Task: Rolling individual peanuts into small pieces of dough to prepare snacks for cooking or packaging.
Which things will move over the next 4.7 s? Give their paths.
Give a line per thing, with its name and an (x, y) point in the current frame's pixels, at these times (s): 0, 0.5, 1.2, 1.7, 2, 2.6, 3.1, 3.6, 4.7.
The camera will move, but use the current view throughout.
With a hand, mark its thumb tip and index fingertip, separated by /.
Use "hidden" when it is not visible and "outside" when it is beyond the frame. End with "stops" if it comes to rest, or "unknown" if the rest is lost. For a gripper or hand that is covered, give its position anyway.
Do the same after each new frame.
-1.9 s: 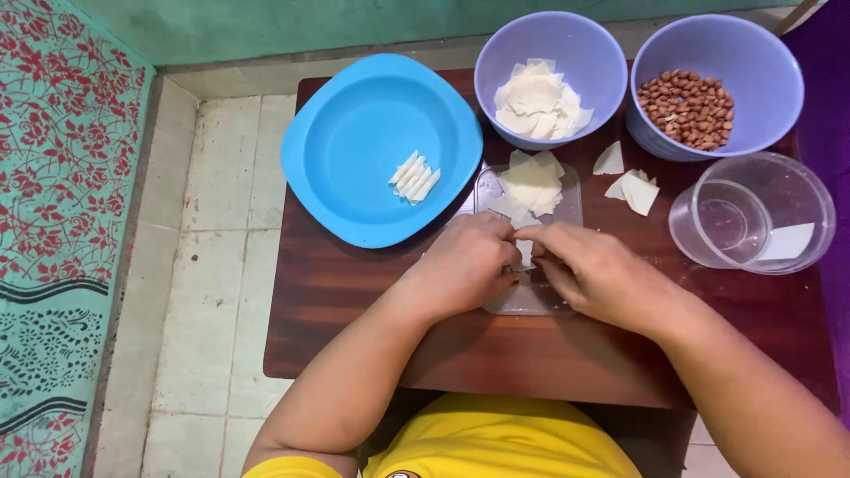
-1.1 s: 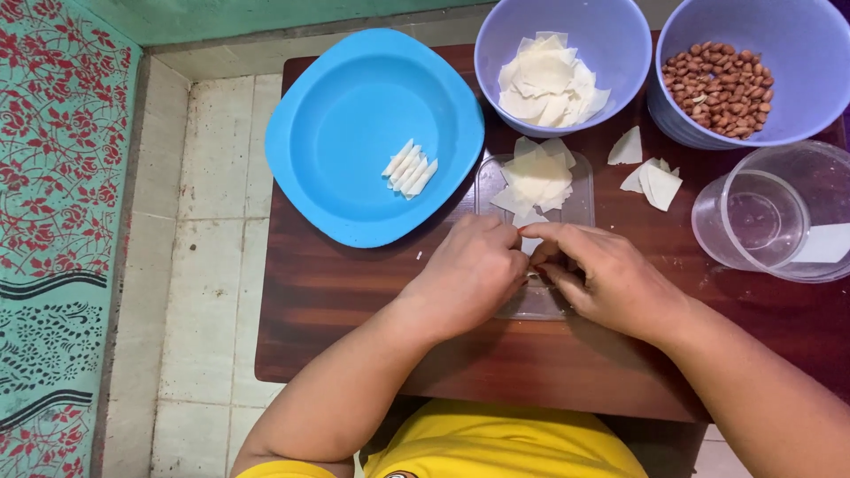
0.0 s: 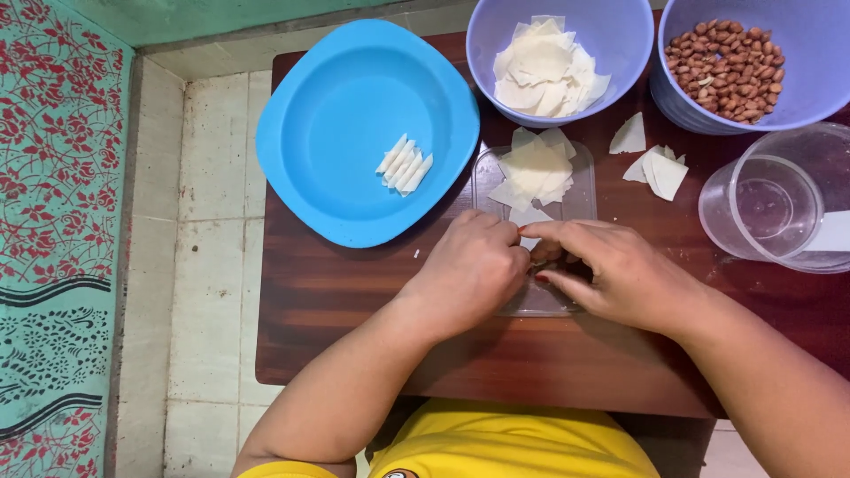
left hand: (527, 258)/(516, 261) (525, 262)/(518, 262) (526, 260)/(524, 256) (532, 260)/(529, 264) (533, 254)/(526, 261) (534, 260)/(534, 252) (531, 258)/(529, 254) (534, 253)/(533, 248) (531, 252)/(533, 247)
right hand: (546, 275)/(528, 230) (552, 261)/(522, 224) (553, 259)/(527, 220) (556, 260)/(528, 217) (554, 257)/(529, 216) (569, 257)/(532, 215) (556, 264)/(530, 207) stops

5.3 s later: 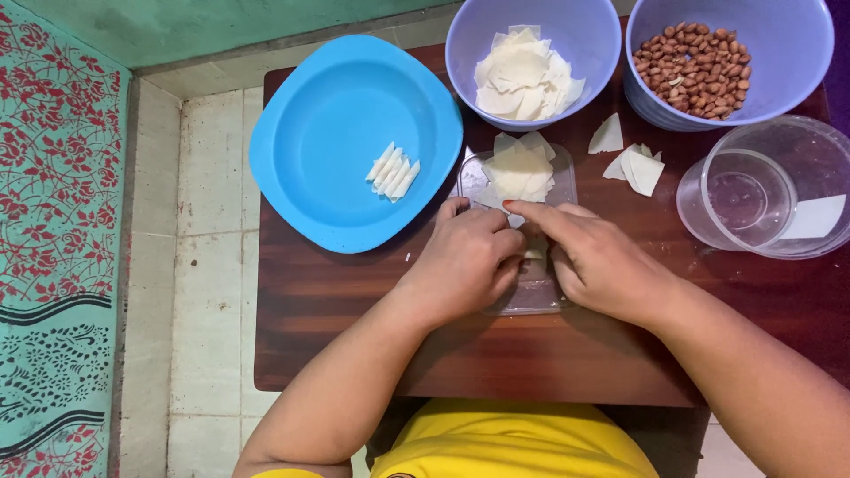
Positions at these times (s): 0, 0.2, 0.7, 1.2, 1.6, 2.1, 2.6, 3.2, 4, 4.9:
small white dough wrapper: (527, 251) (530, 252) (527, 254) (522, 251) (519, 248) (518, 235) (518, 234) (517, 230) (514, 227) (521, 230)
left hand: (517, 259)/(520, 251) (517, 262)/(520, 251) (518, 261)/(513, 258) (517, 256)/(513, 257) (514, 254)/(508, 252) (516, 258)/(514, 252) (517, 250)/(515, 247) (515, 248)/(515, 245) (514, 243)/(513, 238) (514, 240)/(508, 235)
right hand: (568, 245)/(513, 202) (569, 245)/(514, 202) (552, 257)/(514, 209) (539, 262)/(512, 212) (542, 260)/(510, 214) (541, 257)/(512, 209) (537, 259)/(512, 206) (541, 252)/(510, 207) (538, 246)/(508, 202) (536, 242)/(512, 203)

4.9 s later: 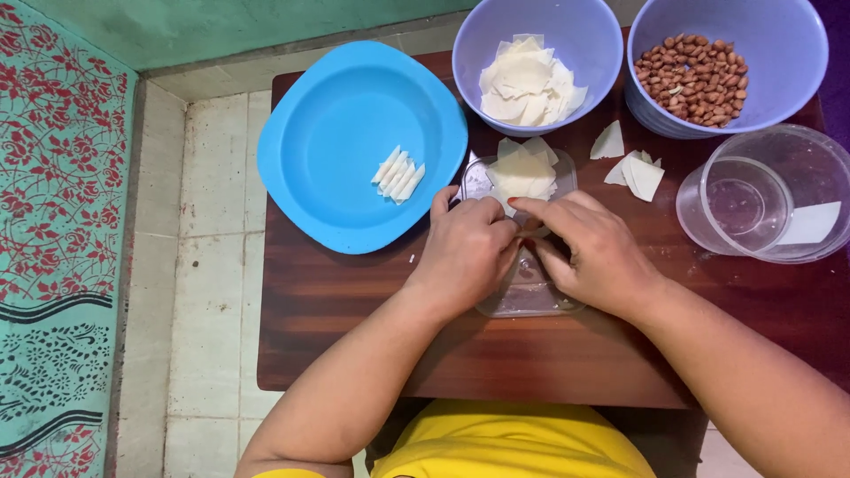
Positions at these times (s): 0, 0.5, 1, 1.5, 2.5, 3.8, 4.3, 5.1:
small white dough wrapper: (523, 230) (529, 235) (532, 245) (551, 224) hidden (363, 151) stops
left hand: (516, 240)/(510, 235) (524, 247)/(518, 243) (515, 244)/(526, 247) (532, 247)/(544, 221) (473, 218)/(473, 207) (354, 163)/(352, 158) stops
right hand: (537, 242)/(515, 202) (554, 226)/(531, 197) (534, 257)/(533, 212) (548, 235)/(550, 176) (548, 237)/(542, 183) (526, 258)/(517, 225) (526, 257)/(515, 227) (534, 234)/(527, 213)

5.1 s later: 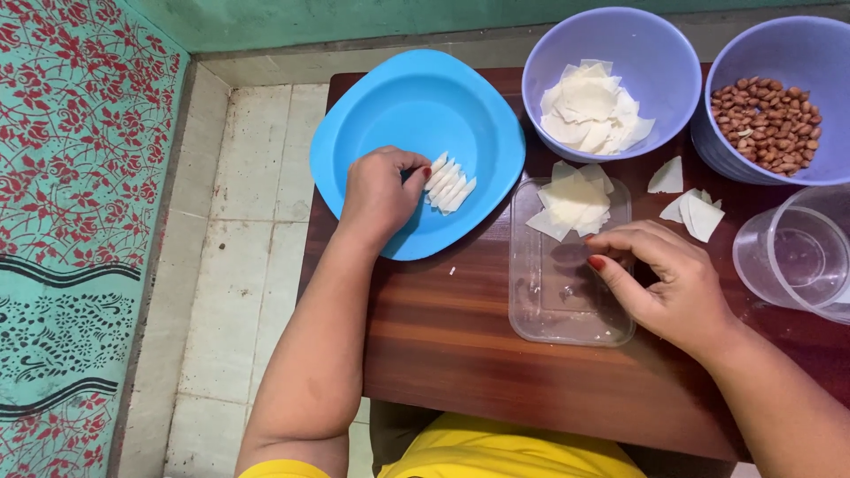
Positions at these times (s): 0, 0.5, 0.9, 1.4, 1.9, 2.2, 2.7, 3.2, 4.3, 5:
small white dough wrapper: hidden hidden hidden hidden hidden (596, 202) (577, 248) (571, 254) (560, 247) (577, 279)
thin white dough piece: hidden hidden hidden hidden hidden (599, 200) (582, 245) (580, 242) (593, 227) (610, 195)
left hand: (420, 176)/(423, 166) (422, 175)/(424, 165) (435, 163)/(437, 154) (552, 276)/(567, 234) (550, 260)/(537, 232) (552, 252)/(544, 211) (560, 261)/(572, 250) (566, 246)/(570, 243) (560, 259)/(565, 241) (567, 300)/(575, 295)
right hand: (599, 266)/(595, 245) (600, 259)/(598, 240) (618, 250)/(606, 232) (618, 261)/(581, 237) (618, 248)/(606, 224) (629, 243)/(616, 218) (609, 277)/(593, 246) (590, 266)/(587, 258) (620, 246)/(610, 235) (648, 224)/(624, 221)

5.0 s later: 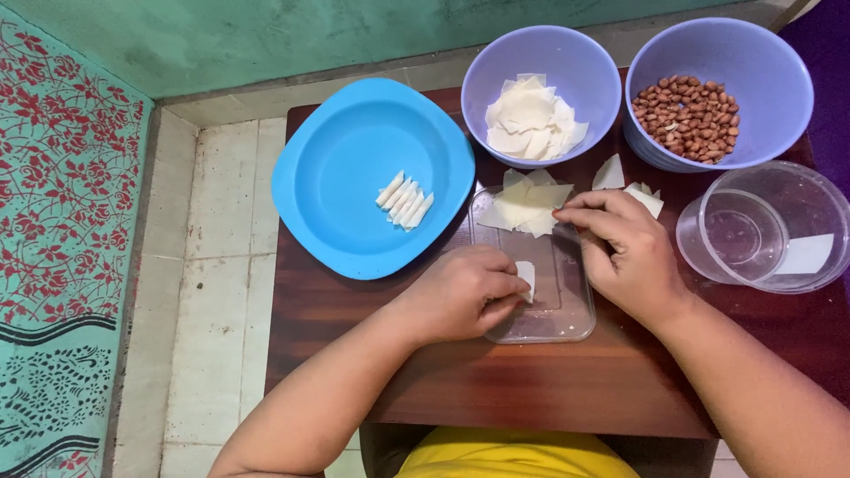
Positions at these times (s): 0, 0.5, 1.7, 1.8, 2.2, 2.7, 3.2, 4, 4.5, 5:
left hand: (516, 302)/(523, 296) (505, 288)/(501, 286) (502, 286)/(504, 281) (503, 287)/(505, 280) (511, 286)/(510, 278) (518, 307)/(519, 277) (517, 308)/(518, 276) (505, 273)/(521, 256) (509, 293)/(513, 291) (508, 298)/(511, 292)
right hand: (582, 221)/(559, 221) (572, 214)/(569, 187) (555, 216)/(549, 195) (552, 229)/(541, 212) (825, 214)/(833, 192) (751, 116)/(741, 85) (717, 120)/(695, 105) (633, 234)/(615, 215) (543, 294)/(532, 288) (546, 278)/(529, 269)

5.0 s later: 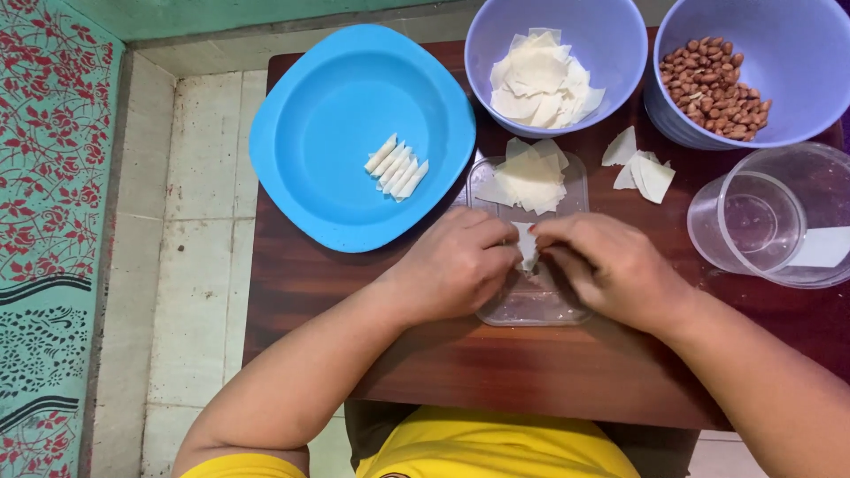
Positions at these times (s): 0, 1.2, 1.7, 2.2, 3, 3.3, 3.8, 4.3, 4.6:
small white dough wrapper: (525, 244) (527, 251) (526, 253) (528, 267) (530, 243) (527, 243) (538, 243) (538, 235) (530, 233)
reddish-brown peanut: hidden hidden (540, 246) (556, 231) (561, 221) (557, 227) (560, 219) stops
left hand: (511, 264)/(515, 258) (506, 269)/(520, 254) (507, 263)/(515, 259) (524, 253)/(540, 232) (515, 255)/(513, 250) (509, 270)/(508, 255) (526, 265)/(524, 253) (515, 270)/(532, 250) (506, 254)/(520, 237)
right hand: (552, 245)/(535, 235) (551, 242)/(546, 227) (543, 256)/(536, 237) (557, 242)/(552, 214) (560, 229)/(558, 205) (561, 235)/(557, 214) (556, 235)/(547, 219) (561, 216)/(558, 187) (555, 223)/(559, 193)

